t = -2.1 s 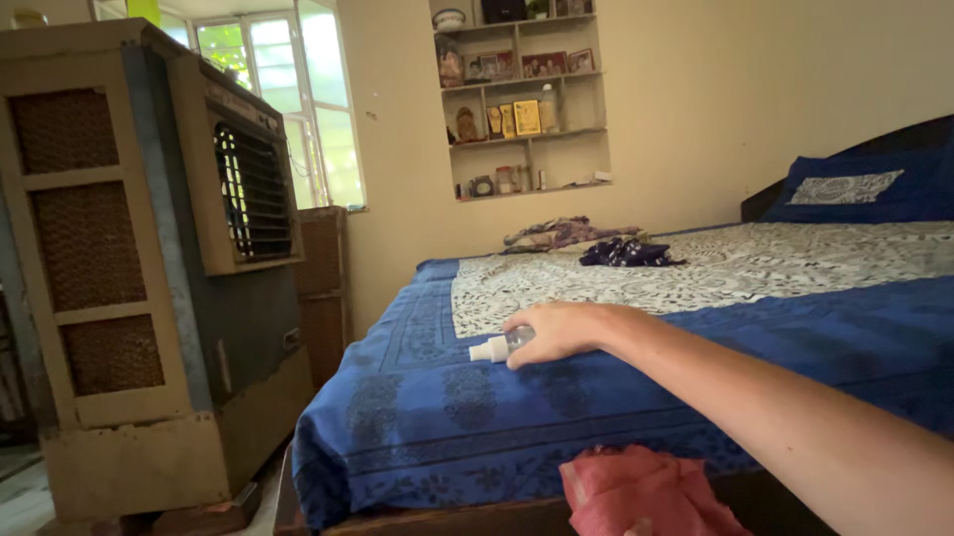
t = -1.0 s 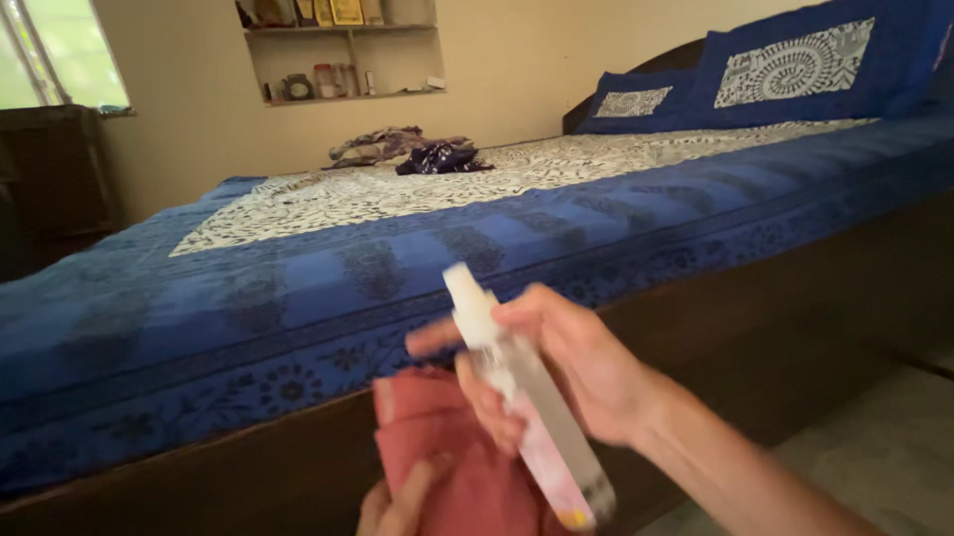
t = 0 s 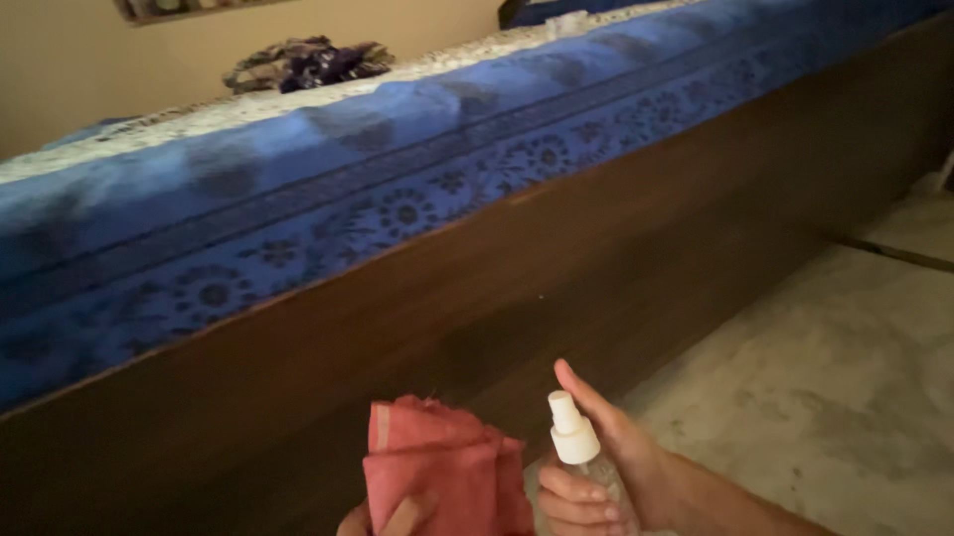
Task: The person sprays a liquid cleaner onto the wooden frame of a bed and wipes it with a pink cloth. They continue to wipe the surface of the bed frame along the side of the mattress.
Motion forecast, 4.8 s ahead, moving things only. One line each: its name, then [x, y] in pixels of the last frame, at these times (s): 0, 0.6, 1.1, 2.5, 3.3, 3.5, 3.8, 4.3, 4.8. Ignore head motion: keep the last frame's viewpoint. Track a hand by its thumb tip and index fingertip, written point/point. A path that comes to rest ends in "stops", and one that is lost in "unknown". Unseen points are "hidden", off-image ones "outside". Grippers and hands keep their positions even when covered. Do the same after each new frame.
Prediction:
clear spray bottle: [596, 484] [635, 411] [630, 411] [644, 356] [678, 399] [677, 428] [676, 446] [653, 445] [647, 430]
pink cloth: [444, 471] [470, 444] [398, 403] hidden [518, 438] [516, 429] [522, 418] [538, 390] [531, 397]
left hand: [426, 496]/[432, 482] [461, 448]/[457, 425] [413, 441]/[373, 402] [553, 432]/[530, 403] [561, 429]/[542, 388] [562, 429]/[543, 385] [543, 431]/[526, 380] [546, 390]/[507, 363] [545, 392]/[508, 374]
right hand: [563, 368]/[609, 488] [602, 320]/[616, 394] [603, 326]/[604, 384] [659, 255]/[639, 321] [691, 304]/[672, 363] [681, 330]/[667, 389] [670, 345]/[650, 397] [634, 341]/[636, 406] [616, 323]/[621, 391]

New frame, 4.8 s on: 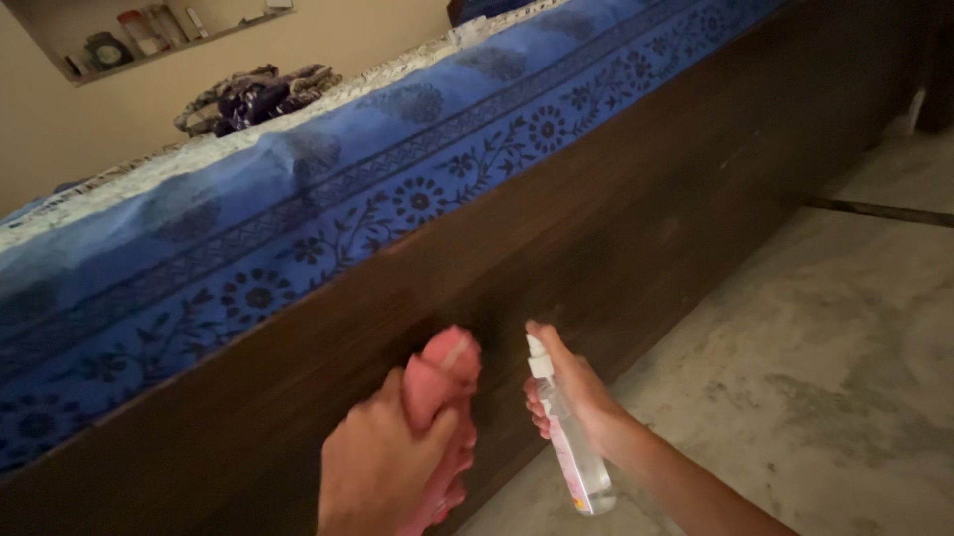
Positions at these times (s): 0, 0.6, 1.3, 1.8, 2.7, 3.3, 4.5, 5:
clear spray bottle: [569, 432] [497, 391] [474, 400] [530, 467] [576, 315] [627, 348] [618, 345] [466, 54]
pink cloth: [440, 417] [383, 490] [377, 505] [365, 516] [405, 475] [439, 439] [428, 397] [439, 382]
left hand: [448, 411]/[419, 395] [409, 472]/[381, 450] [381, 516]/[321, 473] [366, 511]/[312, 477] [412, 494]/[364, 431] [453, 444]/[417, 397] [437, 410]/[395, 353] [446, 398]/[415, 347]
right hand: [531, 325]/[542, 394] [467, 284]/[470, 362] [433, 383]/[483, 437] [436, 473]/[489, 479] [581, 202]/[566, 266] [614, 242]/[608, 308] [588, 238]/[591, 308] [468, 113]/[472, 40]

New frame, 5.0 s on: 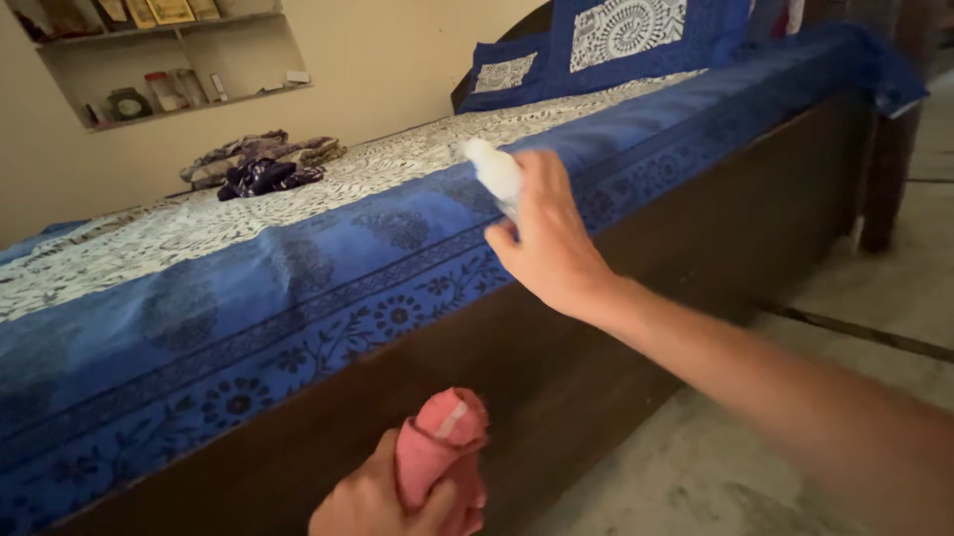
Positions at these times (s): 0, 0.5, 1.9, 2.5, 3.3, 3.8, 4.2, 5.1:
clear spray bottle: [510, 186] [375, 158] [367, 189] stops
pink cloth: [443, 462] [436, 444] [433, 460] [477, 471] [436, 414] [457, 341] [474, 417] [417, 359]
left hand: [450, 480]/[422, 424] [455, 444]/[441, 436] [427, 480]/[416, 424] [481, 495]/[456, 421] [455, 385]/[402, 320] [478, 408]/[475, 329] [463, 505]/[497, 417] [395, 398]/[419, 320]
right hand: [499, 221]/[510, 166] [385, 181]/[332, 153] [375, 228]/[372, 172] [450, 267]/[413, 226] [477, 389]/[449, 346] [487, 340]/[480, 298] [502, 438]/[508, 385] [438, 344]/[444, 299]

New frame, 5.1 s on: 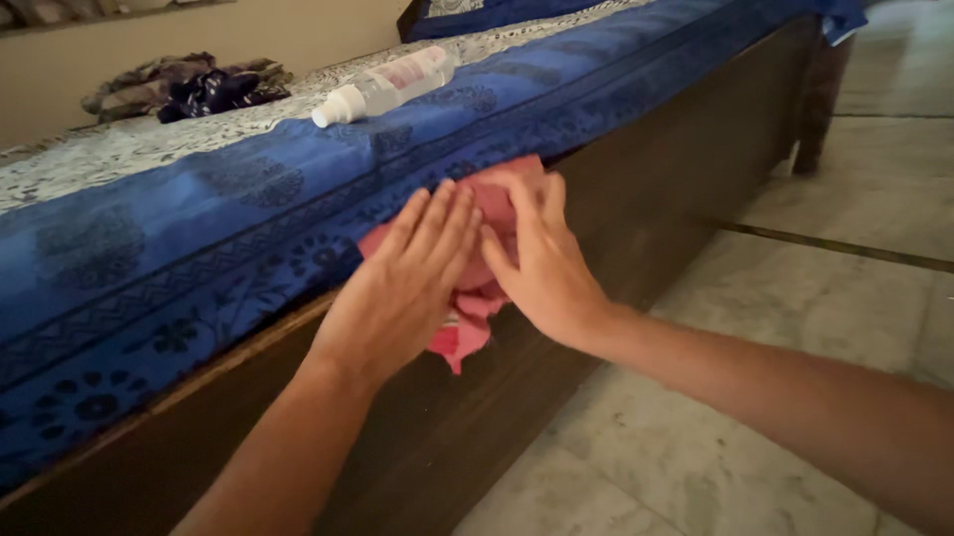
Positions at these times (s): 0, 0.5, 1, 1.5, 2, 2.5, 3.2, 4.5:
pink cloth: [470, 253] [467, 264] [501, 369] [510, 344] [563, 251] [555, 241] [570, 238] [538, 282]
left hand: [445, 297]/[472, 210] [486, 336]/[493, 242] [515, 431]/[534, 366] [501, 406]/[537, 329] [520, 288]/[560, 180] [517, 203]/[537, 150] [532, 192]/[543, 149] [531, 196]/[571, 140]
right hand: [489, 237]/[497, 186] [496, 298]/[493, 215] [517, 406]/[533, 346] [513, 372]/[541, 309] [537, 288]/[560, 218] [544, 258]/[556, 199] [557, 241]/[603, 188] [516, 283]/[556, 237]

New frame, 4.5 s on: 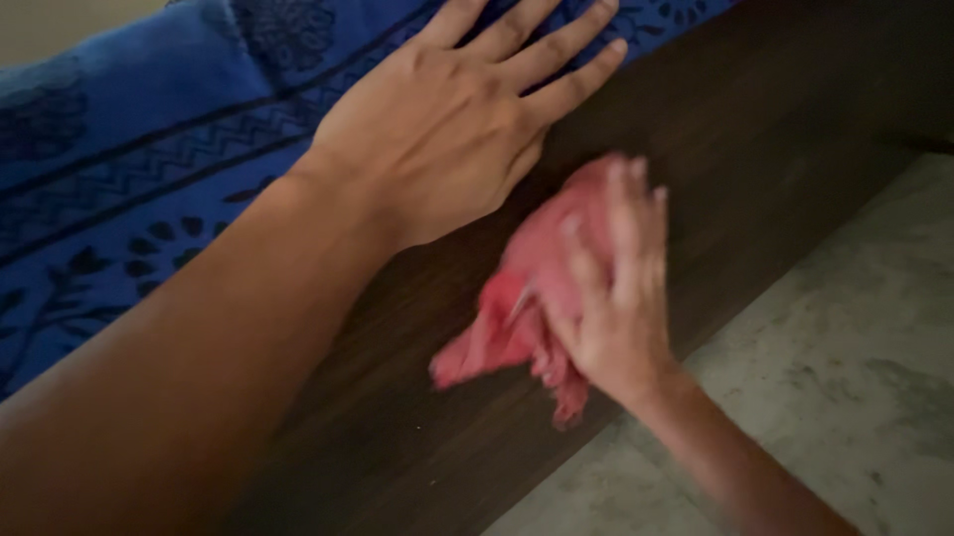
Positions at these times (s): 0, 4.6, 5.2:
pink cloth: [552, 283] [555, 354] [586, 218]
right hand: [527, 278]/[576, 215] [533, 409]/[478, 406] [592, 209]/[657, 99]

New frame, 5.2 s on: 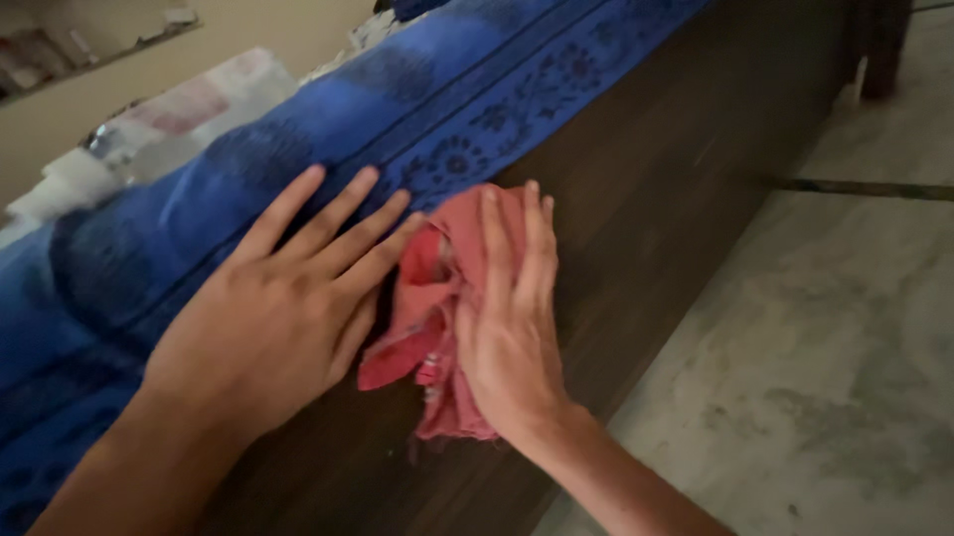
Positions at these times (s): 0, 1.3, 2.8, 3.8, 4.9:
pink cloth: [455, 305] [576, 375] [449, 352] [595, 360] [418, 407]
left hand: [377, 299]/[403, 217] [369, 299]/[393, 215] [373, 307]/[386, 230] [379, 298]/[390, 225] [381, 293]/[388, 222]
right hand: [465, 290]/[489, 193] [620, 335]/[647, 339] [436, 386]/[403, 330] [614, 336]/[648, 345] [382, 454]/[377, 378]

